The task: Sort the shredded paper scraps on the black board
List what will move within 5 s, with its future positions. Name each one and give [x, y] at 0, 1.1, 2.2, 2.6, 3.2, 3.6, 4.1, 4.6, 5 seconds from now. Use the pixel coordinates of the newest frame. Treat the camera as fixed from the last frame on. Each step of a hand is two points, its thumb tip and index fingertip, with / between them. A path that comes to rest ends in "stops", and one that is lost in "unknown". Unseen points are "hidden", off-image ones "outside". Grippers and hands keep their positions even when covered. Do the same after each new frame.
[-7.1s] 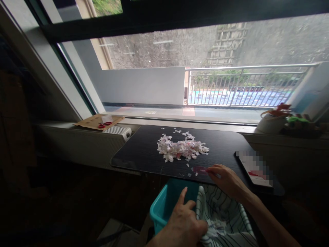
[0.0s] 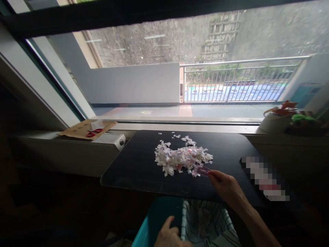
pink transparent plastic protractor: [204, 171] [203, 180] [206, 174] [208, 175] [211, 185] [211, 183] [206, 173] [207, 172] [204, 175]
teal plastic bin: [158, 223] [168, 228] [172, 226] [170, 227] [161, 226] stops
bin lined with striped cloth: [208, 226] [223, 232] [228, 232] [226, 234] [216, 234] stops
right hand: [210, 173]/[207, 175] [210, 183]/[208, 186] [213, 180]/[210, 180] [216, 180]/[213, 181] [217, 185]/[216, 190] [220, 188]/[218, 193] [214, 178]/[211, 179] [214, 177]/[212, 178] [213, 178]/[210, 181]

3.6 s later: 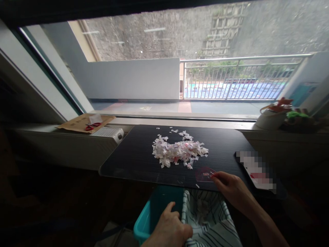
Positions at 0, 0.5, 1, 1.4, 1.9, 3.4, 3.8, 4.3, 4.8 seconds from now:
pink transparent plastic protractor: [205, 174] [201, 165] [202, 164] [199, 166] [202, 167] [207, 170] [196, 168] [204, 169] [205, 168]
right hand: [212, 178]/[211, 183] [208, 170]/[205, 171] [208, 168]/[206, 170] [206, 169]/[204, 173] [208, 171]/[206, 173] [214, 175]/[211, 179] [204, 171]/[201, 174] [211, 172]/[209, 176] [213, 173]/[211, 176]

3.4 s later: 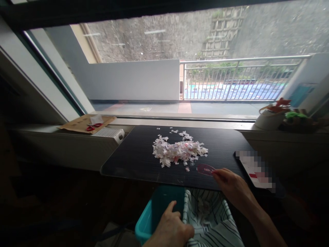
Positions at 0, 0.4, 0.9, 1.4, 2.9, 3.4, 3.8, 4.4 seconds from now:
pink transparent plastic protractor: [206, 169] [196, 167] [203, 168] [205, 167] [202, 168] [203, 169] [204, 173] [199, 181]
teal plastic bin: [158, 212] [158, 213] [159, 213] [160, 213] [161, 214] [167, 213] [174, 211] [174, 212]
bin lined with striped cloth: [210, 218] [209, 218] [211, 218] [211, 218] [213, 219] [219, 219] [226, 220] [226, 221]
left hand: [187, 243]/[183, 242] [185, 245]/[183, 244] [187, 244]/[184, 243] [187, 244]/[185, 243] [189, 245]/[185, 245] [194, 245]/[191, 244] [202, 245]/[197, 244] [203, 246]/[198, 243]
right hand: [213, 173]/[211, 178] [204, 170]/[201, 173] [210, 171]/[208, 175] [212, 172]/[210, 175] [211, 172]/[208, 174] [210, 174]/[207, 177] [211, 178]/[209, 182] [207, 183]/[206, 190]

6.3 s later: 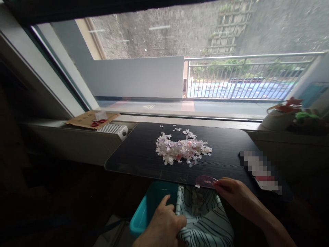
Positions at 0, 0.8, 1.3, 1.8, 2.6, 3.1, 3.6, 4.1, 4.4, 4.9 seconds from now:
pink transparent plastic protractor: [207, 182] [198, 168] [194, 161] [193, 160] [195, 168] [196, 171] [197, 171] [198, 173] [200, 172] [202, 173]
teal plastic bin: [153, 208] [155, 207] [156, 207] [157, 208] [152, 209] [144, 210] [146, 219] stops
bin lined with striped cloth: [203, 215] [204, 214] [205, 213] [205, 211] [201, 214] [193, 211] [195, 214] [198, 212] [199, 214] [199, 215]
left hand: [184, 246]/[180, 236] [188, 244]/[179, 234] [184, 237]/[181, 235] [183, 234]/[180, 233] [183, 246]/[176, 236] [177, 242]/[172, 234] [184, 243]/[175, 238] [188, 241]/[177, 237] [187, 242]/[178, 237] [189, 245]/[179, 240]
right hand: [215, 184]/[214, 192] [206, 170]/[204, 175] [201, 166]/[199, 170] [197, 165]/[196, 168] [203, 172]/[200, 175] [204, 176]/[201, 174] [207, 174]/[203, 165] [207, 174]/[203, 164] [209, 172]/[206, 164] [211, 173]/[207, 165]

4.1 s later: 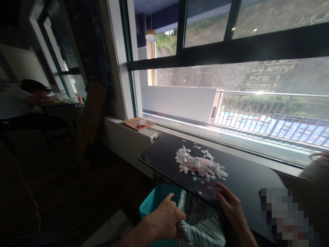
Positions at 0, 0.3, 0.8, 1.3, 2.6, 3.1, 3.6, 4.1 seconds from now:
pink transparent plastic protractor: [209, 189] [211, 188] [212, 190] [213, 180] [205, 178] [198, 179] [197, 178] [200, 182]
teal plastic bin: [160, 202] [160, 203] [160, 202] [168, 204] [174, 204] stops
bin lined with striped cloth: [200, 220] [201, 222] [201, 222] [210, 225] [214, 228] [213, 228] [211, 226] [213, 228]
left hand: [186, 239]/[178, 231] [185, 240]/[179, 231] [186, 242]/[179, 233] outside/[185, 236] outside/[191, 238] stops
right hand: [217, 191]/[216, 184] [220, 190]/[218, 183] [222, 192]/[219, 185] [221, 184]/[221, 182] [211, 182]/[210, 181] [208, 183]/[207, 182] [204, 182]/[203, 182] [206, 185]/[206, 184]

